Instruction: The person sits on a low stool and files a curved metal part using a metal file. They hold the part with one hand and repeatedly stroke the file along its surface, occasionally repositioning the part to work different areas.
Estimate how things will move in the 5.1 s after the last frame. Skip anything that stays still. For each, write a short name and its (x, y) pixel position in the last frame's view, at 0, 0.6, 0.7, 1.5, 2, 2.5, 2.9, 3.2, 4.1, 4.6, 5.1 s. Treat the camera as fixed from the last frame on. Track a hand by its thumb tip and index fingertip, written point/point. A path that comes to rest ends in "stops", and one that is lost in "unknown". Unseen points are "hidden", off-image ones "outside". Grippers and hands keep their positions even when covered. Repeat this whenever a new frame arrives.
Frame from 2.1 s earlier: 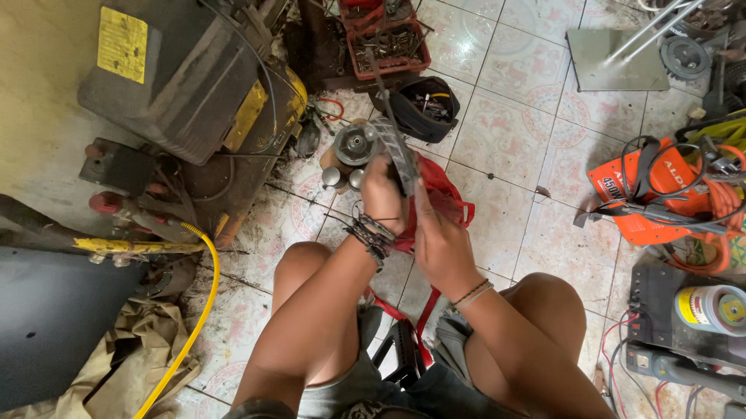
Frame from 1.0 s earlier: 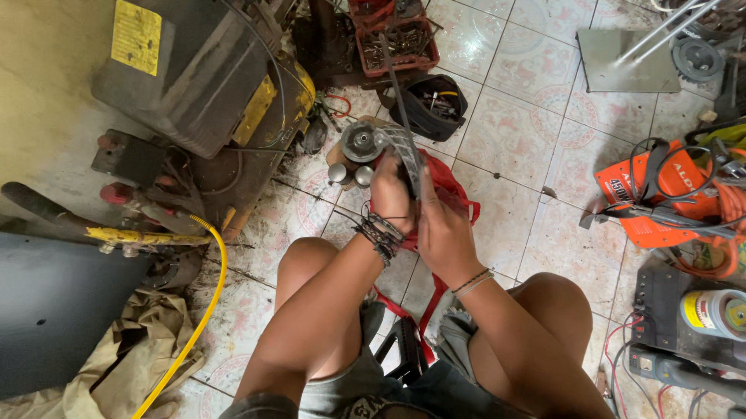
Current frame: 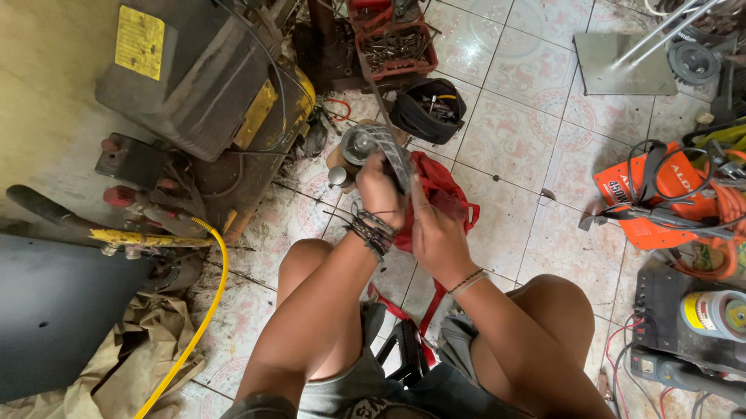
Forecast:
curved grey metal part: (394, 151) (398, 151) (386, 148) (402, 155) (414, 159) (407, 153) (393, 150) (412, 157) (432, 153) (422, 146) (430, 158)
long metal file: (389, 126) (394, 112) (383, 123) (399, 126) (413, 111) (406, 119) (390, 123) (410, 104) (436, 130) (423, 128) (437, 126)
left hand: (389, 158)/(401, 157) (398, 158)/(413, 159) (381, 152)/(398, 154) (395, 157)/(406, 159) (407, 166)/(418, 164) (417, 162)/(417, 149) (395, 157)/(405, 157) (411, 174)/(422, 174) (428, 161)/(439, 166) (414, 156)/(429, 155) (431, 163)/(439, 162)
right hand: (425, 222)/(416, 186) (425, 216)/(418, 183) (423, 226)/(414, 191) (426, 220)/(420, 185) (430, 216)/(428, 179) (432, 221)/(426, 183) (425, 223)/(419, 185) (431, 218)/(429, 178) (449, 215)/(448, 178) (441, 212)/(440, 174) (445, 203)/(447, 165)

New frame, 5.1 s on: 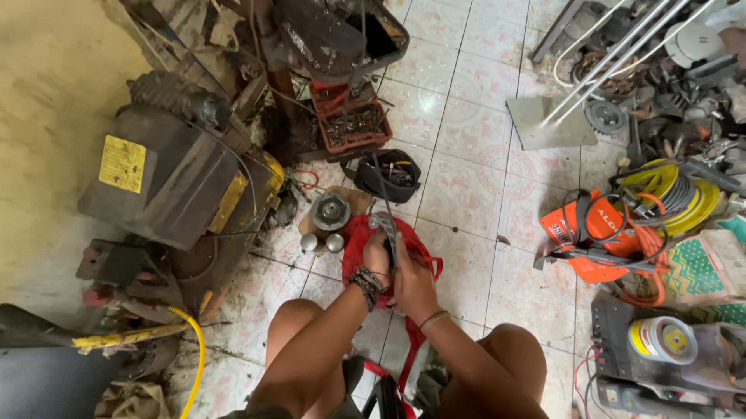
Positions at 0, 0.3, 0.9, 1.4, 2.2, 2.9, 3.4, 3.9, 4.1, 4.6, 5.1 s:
curved grey metal part: (388, 232) (378, 226) (383, 229) (374, 237) (364, 248) (379, 257) (376, 256) (368, 250) (382, 259) stops
long metal file: (388, 209) (376, 213) (381, 213) (375, 241) (370, 239) (384, 229) (379, 241) (372, 247) (385, 236) (393, 231) (396, 235)
left hand: (388, 236)/(397, 233) (376, 225)/(378, 223) (381, 235)/(391, 238) (369, 239)/(381, 243) (368, 255)/(377, 260) (373, 271)/(386, 265) (374, 268)/(387, 268) (362, 259)/(371, 253) (381, 270)/(388, 266) (382, 270)/(392, 266) (384, 272)/(395, 266)
right hand: (402, 274)/(400, 242) (400, 282)/(394, 251) (405, 292)/(399, 261) (401, 322)/(396, 293) (392, 329)/(388, 301) (392, 316)/(392, 289) (393, 323)/(393, 299) (388, 332)/(386, 305) (392, 324)/(392, 296) (396, 319)/(398, 291) (400, 322)/(403, 293)

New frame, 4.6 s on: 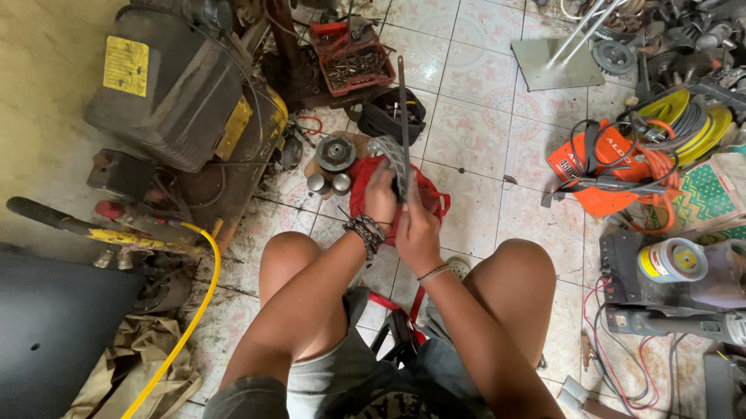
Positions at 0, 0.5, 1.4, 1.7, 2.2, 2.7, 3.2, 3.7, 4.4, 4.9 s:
curved grey metal part: (396, 158) (398, 160) (389, 157) (390, 156) (391, 156) (387, 154) (379, 146) (394, 157) (391, 155) (385, 152)
long metal file: (404, 121) (408, 124) (396, 130) (397, 124) (399, 123) (393, 128) (388, 134) (401, 124) (398, 126) (393, 132)
left hand: (394, 171)/(403, 169) (395, 174)/(406, 170) (388, 171)/(394, 170) (392, 172)/(398, 171) (392, 173)/(398, 171) (389, 169)/(395, 166) (381, 161)/(386, 156) (400, 172)/(403, 168) (400, 173)/(404, 166) (393, 170)/(393, 156)

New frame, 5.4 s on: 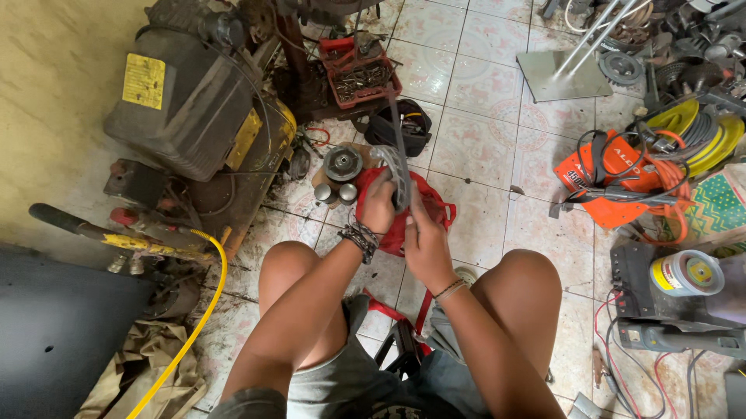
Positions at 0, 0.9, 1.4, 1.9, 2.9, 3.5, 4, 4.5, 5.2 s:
curved grey metal part: (397, 168) (383, 163) (387, 169) (389, 172) (370, 166) (377, 171) (382, 176) (382, 175) (368, 167)
long metal file: (400, 140) (384, 141) (389, 136) (388, 140) (371, 155) (376, 152) (380, 149) (382, 150) (367, 151)
left hand: (404, 184)/(408, 173) (381, 177)/(388, 175) (388, 178)/(395, 175) (389, 180)/(397, 181) (373, 173)/(384, 176) (380, 182)/(391, 183) (375, 179)/(386, 179) (385, 182)/(392, 184) (371, 167)/(380, 171)
right hand: (414, 226)/(411, 190) (404, 231)/(400, 195) (404, 228)/(399, 188) (407, 227)/(402, 190) (396, 240)/(390, 206) (397, 237)/(393, 202) (396, 231)/(392, 197) (396, 231)/(393, 196) (394, 240)/(388, 205)

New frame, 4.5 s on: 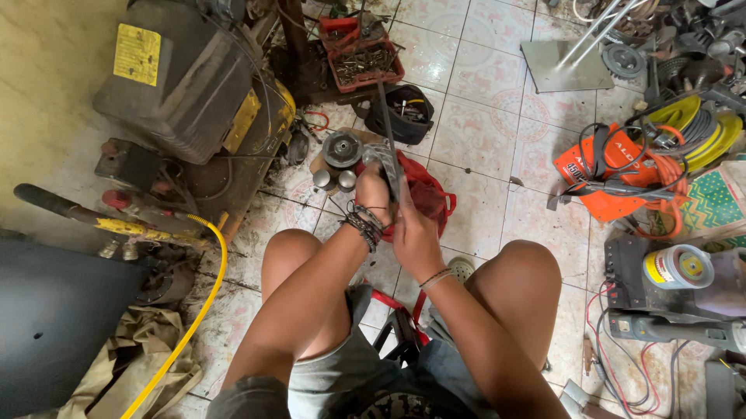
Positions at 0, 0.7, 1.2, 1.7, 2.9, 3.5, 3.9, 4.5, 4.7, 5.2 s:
curved grey metal part: (388, 164) (374, 155) (388, 158) (389, 162) (373, 152) (390, 158) (394, 155) (392, 150) (390, 151) (399, 147)
long metal file: (390, 139) (375, 139) (389, 125) (393, 123) (374, 131) (393, 115) (392, 115) (389, 119) (391, 132) (402, 121)
left hand: (392, 171)/(397, 173) (377, 155)/(385, 160) (383, 168)/(394, 168) (389, 169)/(393, 169) (367, 156)/(374, 157) (395, 165)/(398, 164) (393, 168)/(403, 164) (393, 169)/(399, 170) (389, 167)/(396, 168) (399, 176)/(406, 162)
right hand: (403, 222)/(401, 186) (400, 231)/(395, 196) (407, 221)/(404, 184) (409, 217)/(407, 182) (399, 224)/(394, 188) (409, 210)/(406, 173) (413, 210)/(407, 172) (411, 218)/(406, 178) (411, 231)/(408, 192) (417, 222)/(416, 182)

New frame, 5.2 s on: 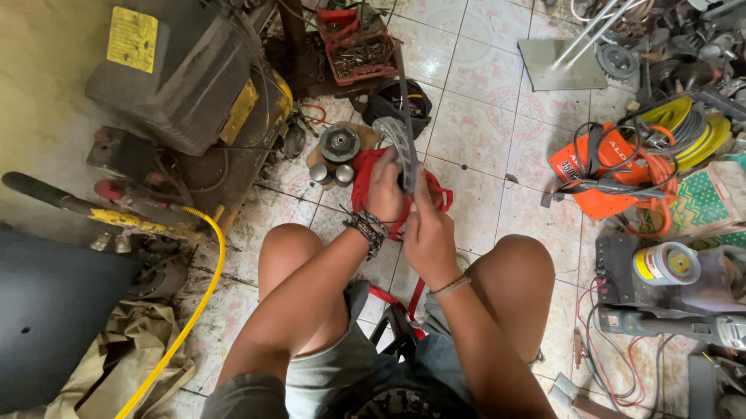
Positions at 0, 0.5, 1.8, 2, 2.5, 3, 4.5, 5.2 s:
curved grey metal part: (402, 143) (407, 148) (405, 147) (411, 149) (405, 144) (400, 147) (378, 153) (389, 158)
long metal file: (408, 116) (414, 106) (411, 127) (418, 103) (412, 114) (400, 118) (384, 149) (392, 135)
left hand: (401, 172)/(408, 159) (415, 175)/(418, 172) (403, 174)/(414, 177) (412, 178)/(424, 182) (405, 177)/(413, 178) (395, 170)/(402, 161) (379, 164)/(384, 162) (384, 165)/(394, 172)
right hand: (421, 218)/(421, 178) (426, 215)/(426, 176) (425, 231)/(426, 193) (429, 215)/(429, 175) (425, 221)/(425, 182) (420, 225)/(416, 184) (410, 245)/(404, 204) (407, 219)/(404, 179)

